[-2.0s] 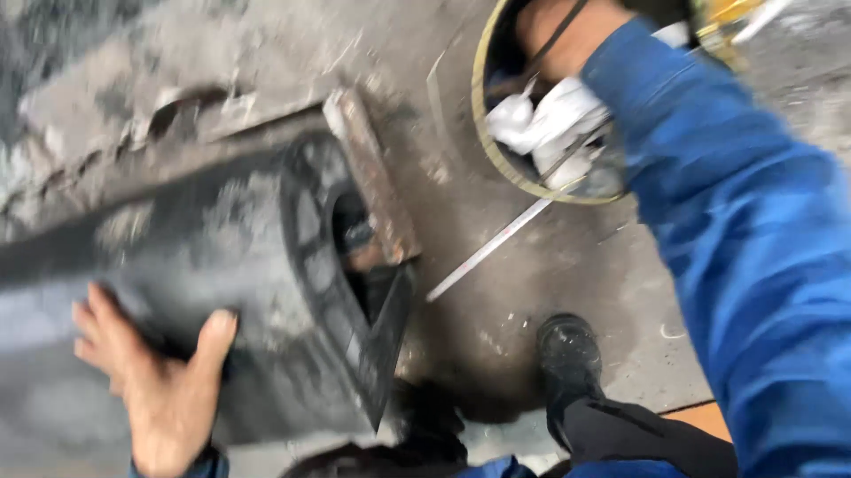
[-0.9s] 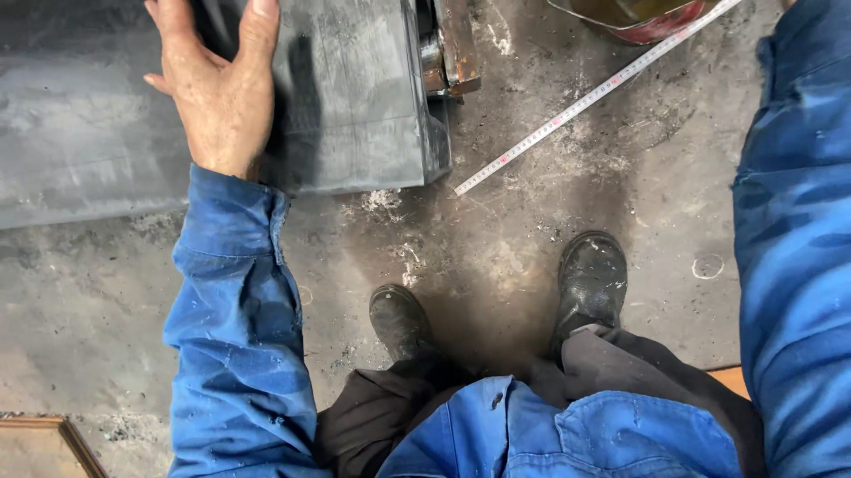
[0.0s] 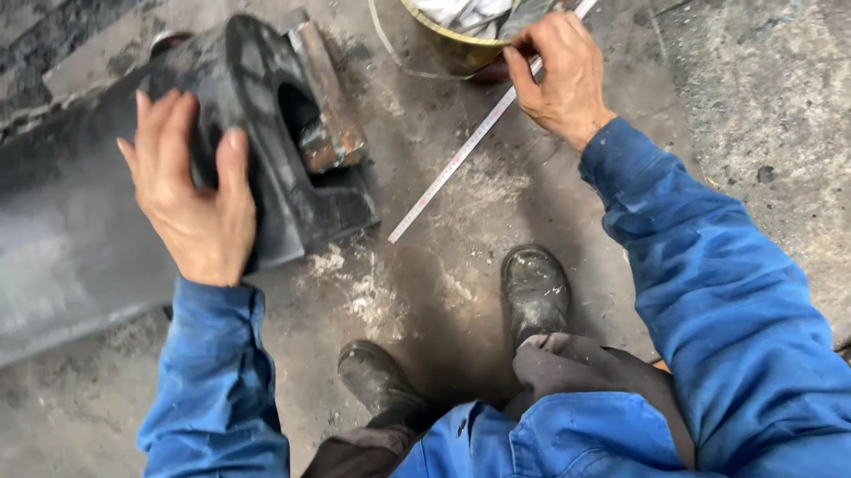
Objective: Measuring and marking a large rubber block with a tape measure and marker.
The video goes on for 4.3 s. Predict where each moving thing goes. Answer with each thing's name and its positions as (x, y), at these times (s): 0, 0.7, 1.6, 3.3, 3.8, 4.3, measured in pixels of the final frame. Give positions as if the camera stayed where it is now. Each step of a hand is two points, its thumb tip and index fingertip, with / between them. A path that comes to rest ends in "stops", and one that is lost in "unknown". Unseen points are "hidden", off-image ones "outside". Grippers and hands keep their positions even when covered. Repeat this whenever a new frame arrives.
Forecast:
steel try square: hidden outside outside outside (412, 11) (373, 156)
left hand: (228, 142)/(192, 109) (263, 137)/(212, 99) unknown
right hand: (509, 60)/(518, 46) (520, 48)/(502, 21) (534, 45)/(517, 32) unknown

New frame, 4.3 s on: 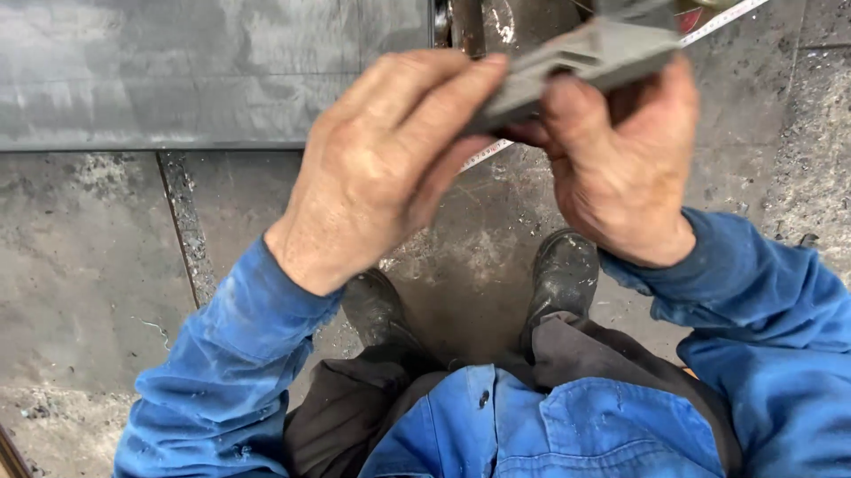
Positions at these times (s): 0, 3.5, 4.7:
white measuring tape blade: (718, 23) (718, 23) (666, 76)
left hand: (482, 163)/(498, 66) (383, 100)/(384, 94) (450, 64)/(453, 13)
right hand: (587, 85)/(604, 38) (477, 130)/(476, 109) outside/(755, 7)

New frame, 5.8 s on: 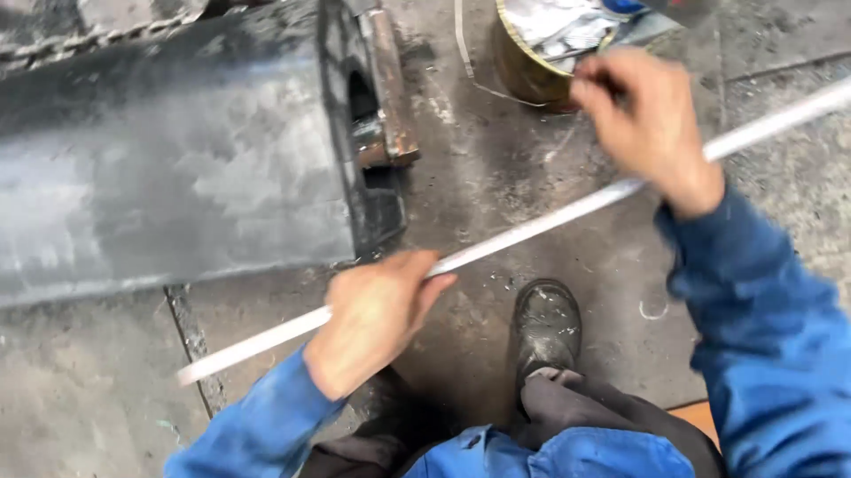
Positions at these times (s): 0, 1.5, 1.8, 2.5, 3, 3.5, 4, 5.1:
white measuring tape blade: (512, 236) (520, 299) (513, 281) (410, 257) (392, 246) (506, 277) (508, 277) (462, 166)
crumpled white paper: (558, 27) (587, 101) (650, 92) (544, 180) (600, 125) (699, 137) (601, 141) (721, 155)
gray work glove with orange cuff: hidden hidden hidden hidden hidden (623, 142) hidden (653, 133)
left hand: (449, 280)/(434, 268) (361, 256)/(348, 228) (384, 232)/(369, 212) (386, 215)/(353, 224) (387, 211)/(351, 215) (398, 229)/(379, 214) (399, 225)/(380, 213) (580, 176)/(564, 173)
right hand: (577, 84)/(584, 72) (624, 108)/(624, 105) (709, 128)/(697, 110) (569, 170)/(556, 158) (590, 171)/(582, 119) (664, 144)/(673, 114) (557, 176)/(569, 135) (749, 111)/(743, 110)

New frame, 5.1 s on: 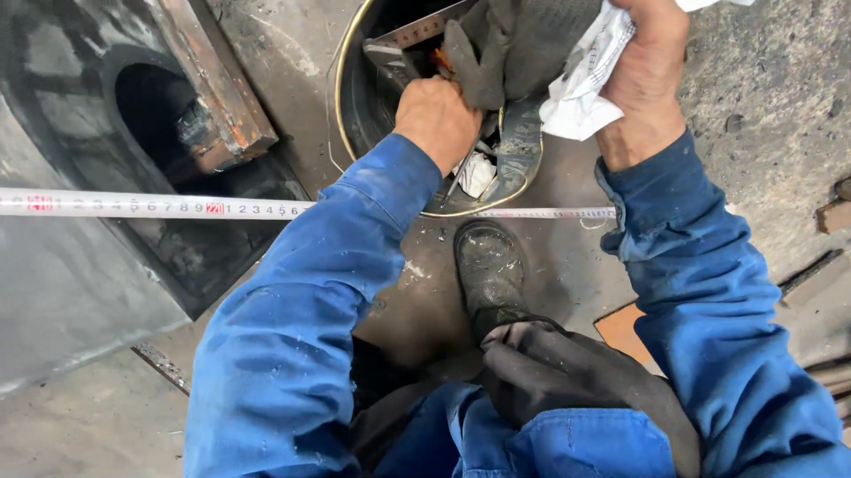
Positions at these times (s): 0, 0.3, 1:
crumpled white paper: (592, 73) (565, 83) (620, 78)
gray work glove with orange cuff: (519, 50) (490, 46) (486, 75)
left hand: (471, 109)/(454, 107) (483, 104)/(489, 83) (427, 205)/(436, 192)
right hand: outside outside (570, 55)/(571, 31)

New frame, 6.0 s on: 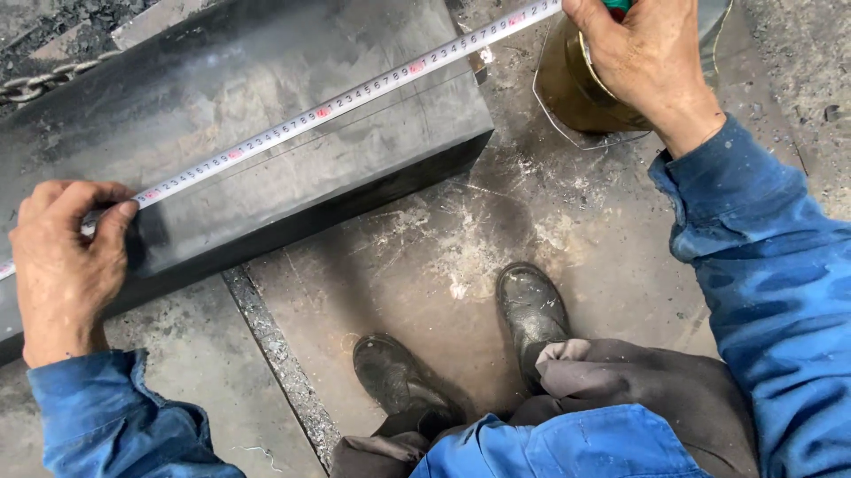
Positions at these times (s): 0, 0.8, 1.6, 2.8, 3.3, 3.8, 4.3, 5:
white measuring tape blade: (326, 112) (300, 133) (317, 132) (324, 137) (321, 137) (293, 149) (280, 154) (279, 152)
green marker: hidden (555, 34) (529, 96) (531, 101) stops
left hand: (129, 212)/(122, 206) (106, 224)/(91, 221) (198, 192)/(192, 192) (208, 189)/(200, 187) (205, 193)/(196, 187) (202, 192)/(194, 191) stops

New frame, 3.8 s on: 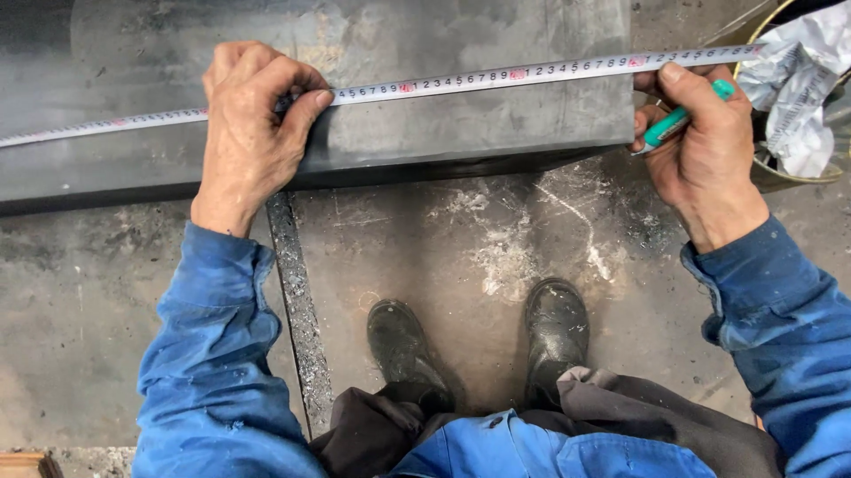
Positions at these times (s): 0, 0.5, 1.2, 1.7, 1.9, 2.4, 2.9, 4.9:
white measuring tape blade: (425, 86) (409, 87) (409, 85) (413, 86) (413, 85) (416, 84) (486, 79) (549, 75)
green marker: (681, 117) (680, 120) (680, 120) (681, 119) (679, 117) (681, 115) (679, 129) (837, 134)
crumpled white paper: (800, 90) (800, 90) (800, 90) (800, 90) (800, 90) (800, 90) (800, 90) (788, 103)
left hand: (322, 101)/(315, 97) (321, 98)/(315, 94) (320, 97)/(314, 93) (324, 101)/(319, 94) (323, 99)/(318, 95) (322, 98)/(316, 93) (321, 104)/(316, 97) (495, 103)/(457, 74)
right hand: (677, 73)/(671, 82) (678, 79)/(669, 87) (678, 79)/(669, 88) (679, 79)/(672, 84) (676, 78)/(669, 83) (677, 76)/(671, 81) (672, 85)/(664, 87) (844, 136)/(849, 90)

